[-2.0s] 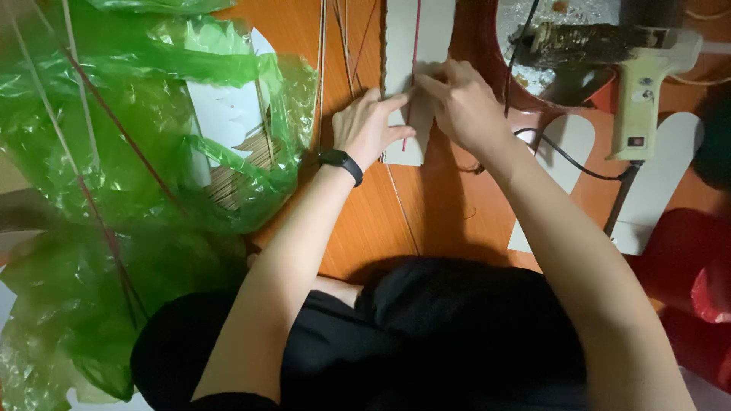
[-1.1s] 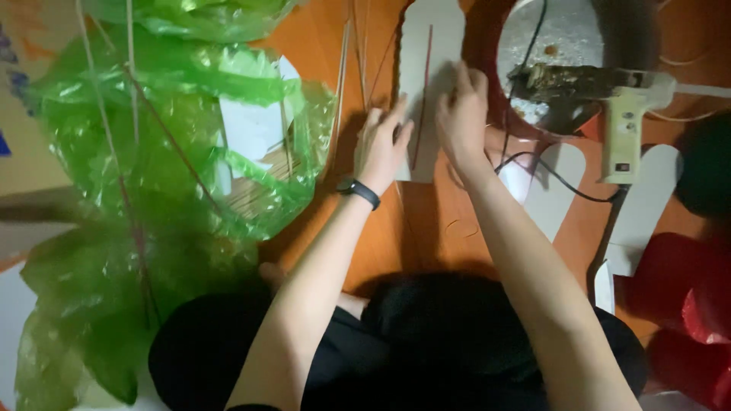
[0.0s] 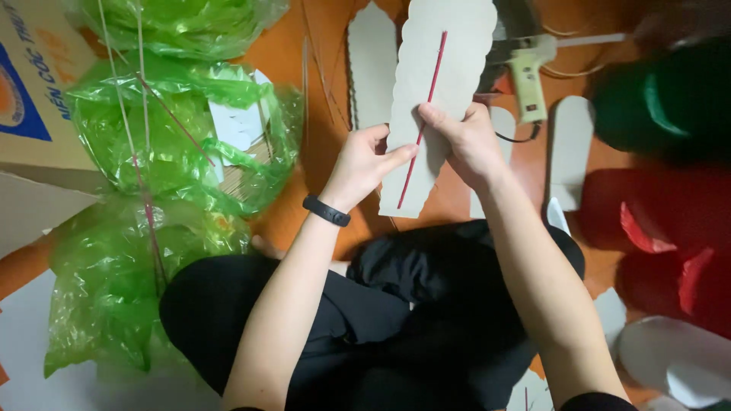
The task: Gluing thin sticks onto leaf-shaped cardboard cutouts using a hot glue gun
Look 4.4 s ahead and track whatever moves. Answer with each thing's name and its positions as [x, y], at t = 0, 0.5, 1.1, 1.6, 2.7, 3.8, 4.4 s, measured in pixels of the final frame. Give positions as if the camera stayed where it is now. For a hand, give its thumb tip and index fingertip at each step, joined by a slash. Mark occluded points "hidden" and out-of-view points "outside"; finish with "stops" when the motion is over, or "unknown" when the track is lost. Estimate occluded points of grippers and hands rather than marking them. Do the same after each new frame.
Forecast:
leaf-shaped cardboard cutout with red stick: [436, 100] [571, 221] [567, 377] outside hidden hidden hidden
thin bamboo stick: hidden hidden hidden hidden [307, 87] [365, 134] [334, 139]
left hand: [426, 146]/[411, 152] [511, 275]/[479, 270] [481, 379]/[494, 349] [435, 244]/[439, 239] [311, 141]/[305, 141] [359, 153]/[358, 141] [337, 165]/[336, 162]
right hand: [415, 99]/[418, 107] [544, 238]/[552, 231] [600, 397]/[589, 368] outside [365, 210]/[363, 204] [361, 169]/[361, 170] [526, 95]/[537, 122]

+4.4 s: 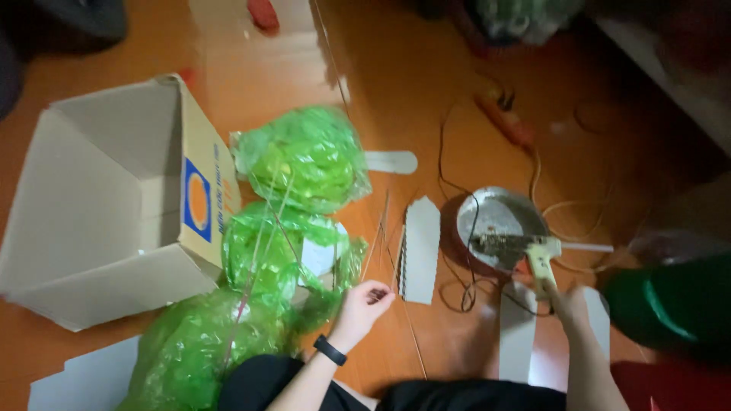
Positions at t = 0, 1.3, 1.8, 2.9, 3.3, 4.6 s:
hot glue gun: [532, 250] [539, 304] [503, 325] [521, 319] [528, 307] [545, 305]
thin bamboo stick: [395, 277] [395, 262] [393, 272] [394, 271] [398, 273] [372, 267]
left hand: [393, 296]/[393, 295] [388, 282]/[389, 273] [391, 287]/[392, 280] [391, 286]/[392, 280] [395, 289]/[396, 285] [376, 275]/[376, 273]
right hand: [542, 278]/[554, 300] [501, 304]/[516, 296] [479, 341]/[474, 349] [489, 356]/[486, 357] [494, 363]/[491, 362] [499, 364]/[496, 359]

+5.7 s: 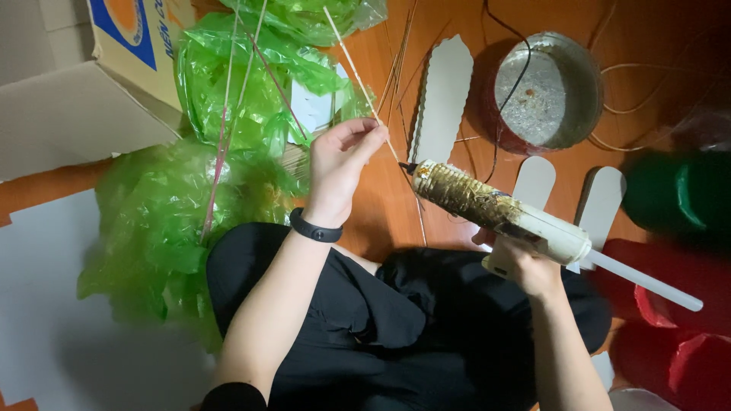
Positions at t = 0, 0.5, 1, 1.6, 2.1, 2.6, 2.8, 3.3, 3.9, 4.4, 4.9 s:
hot glue gun: [511, 219] [514, 228] [518, 228] [570, 122] [578, 121] stops
thin bamboo stick: [372, 111] [351, 102] [346, 101] [413, 99] [452, 101] [445, 106] stops
left hand: [385, 130]/[381, 126] [364, 116]/[362, 116] [358, 117]/[356, 117] [417, 118]/[417, 118] [459, 104]/[451, 101] [443, 112]/[446, 109] [445, 110]/[446, 116] [449, 108]/[450, 115] [432, 115]/[430, 109] [441, 109]/[442, 112] [446, 113]/[441, 113]
right hand: [508, 244]/[500, 237] [534, 220]/[519, 213] [546, 219]/[525, 211] [593, 132]/[597, 144] [554, 122]/[550, 108] [468, 113]/[457, 102] [468, 107]/[459, 91] [468, 108]/[454, 91] [470, 103]/[453, 105] [475, 116]/[453, 98] [463, 147]/[447, 135]

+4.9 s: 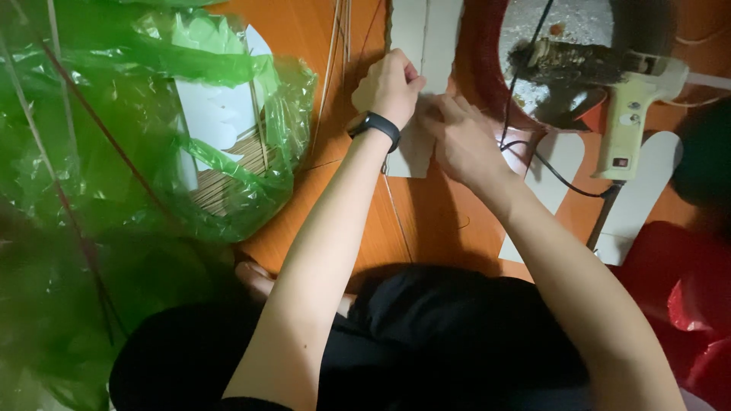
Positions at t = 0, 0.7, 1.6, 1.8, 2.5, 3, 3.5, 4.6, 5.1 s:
leaf-shaped cardboard cutout: [421, 73] [421, 73] [421, 73] [421, 73] [421, 73] [418, 71] [413, 72] [451, 164] outside
thin bamboo stick: [421, 73] [422, 73] [422, 73] [422, 73] [422, 73] [421, 73] [413, 71] [452, 166] outside
left hand: [419, 79]/[412, 81] [409, 155]/[416, 111] [405, 149]/[413, 112] [398, 138]/[412, 116] [389, 140]/[406, 123] [378, 124]/[385, 96] [405, 114]/[395, 112] [407, 257]/[398, 238] [382, 248]/[395, 214]
right hand: [445, 135]/[422, 118] [442, 133]/[425, 118] [443, 68]/[424, 44] [447, 65]/[439, 68] [442, 43]/[436, 36] [448, 57]/[459, 21] [415, 127]/[412, 111] [451, 274]/[450, 257] outside

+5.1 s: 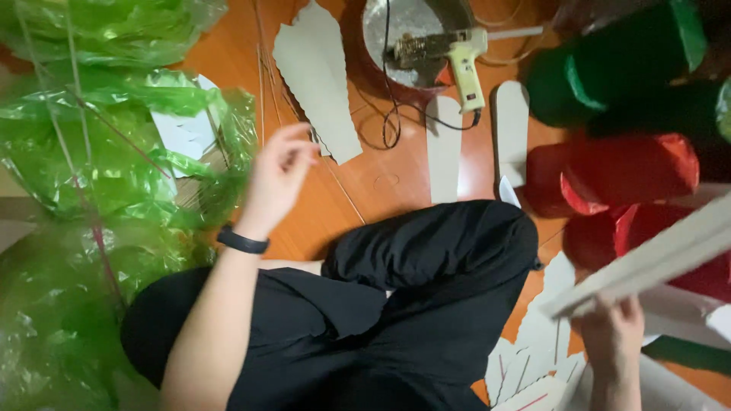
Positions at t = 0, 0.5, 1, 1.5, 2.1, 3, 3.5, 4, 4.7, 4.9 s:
hot glue gun: [451, 51] [451, 51] [451, 51] [451, 51] [451, 51] [451, 51] [451, 51] [450, 50] [448, 99] [417, 110]
leaf-shaped cardboard cutout: [318, 78] [318, 78] [310, 78] [325, 64] [315, 117] [287, 178] stops
thin bamboo stick: hidden hidden [255, 80] [251, 97] [261, 86] [273, 90] [247, 103] [224, 97] [254, 98] [247, 90]
left hand: [308, 150]/[312, 131] [268, 137]/[260, 133] [266, 112]/[267, 103] [257, 99]/[248, 85] [256, 103]/[256, 102] [295, 141]/[295, 140] [257, 120]/[261, 108] [235, 122]/[240, 105] [259, 132]/[258, 120] [253, 128]/[254, 118]
right hand: [596, 294]/[603, 291] [561, 352]/[558, 339] [327, 146]/[322, 133] [324, 127]/[333, 99] [302, 180]/[312, 145] [305, 166]/[295, 165] [354, 123]/[363, 119] [463, 75]/[462, 86] [416, 130]/[414, 103] [396, 135]/[389, 130]

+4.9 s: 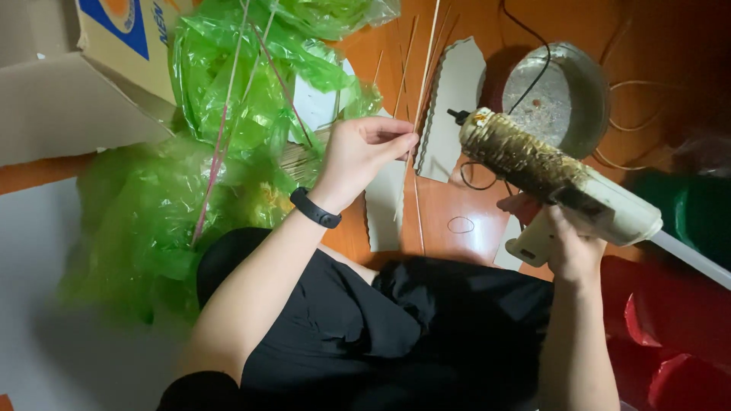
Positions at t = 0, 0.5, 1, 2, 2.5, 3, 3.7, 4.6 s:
hot glue gun: [565, 188] [546, 188] [547, 185] [583, 152] [568, 167] [573, 162] [519, 204] [517, 216]
thin bamboo stick: [419, 103] [424, 113] [425, 112] [435, 124] [431, 119] [428, 115] [395, 106] [385, 104]
left hand: [414, 140]/[415, 130] [415, 146]/[418, 132] [417, 146]/[418, 133] [424, 158]/[425, 147] [422, 151]/[423, 142] [420, 146]/[419, 137] [400, 120]/[394, 117] [389, 113]/[389, 109]
right hand: [550, 207]/[528, 194] [534, 206]/[540, 185] [533, 203]/[523, 187] [550, 160]/[569, 166] [536, 172]/[554, 172] [556, 181]/[566, 180] [497, 216]/[514, 199] [514, 233]/[517, 210]

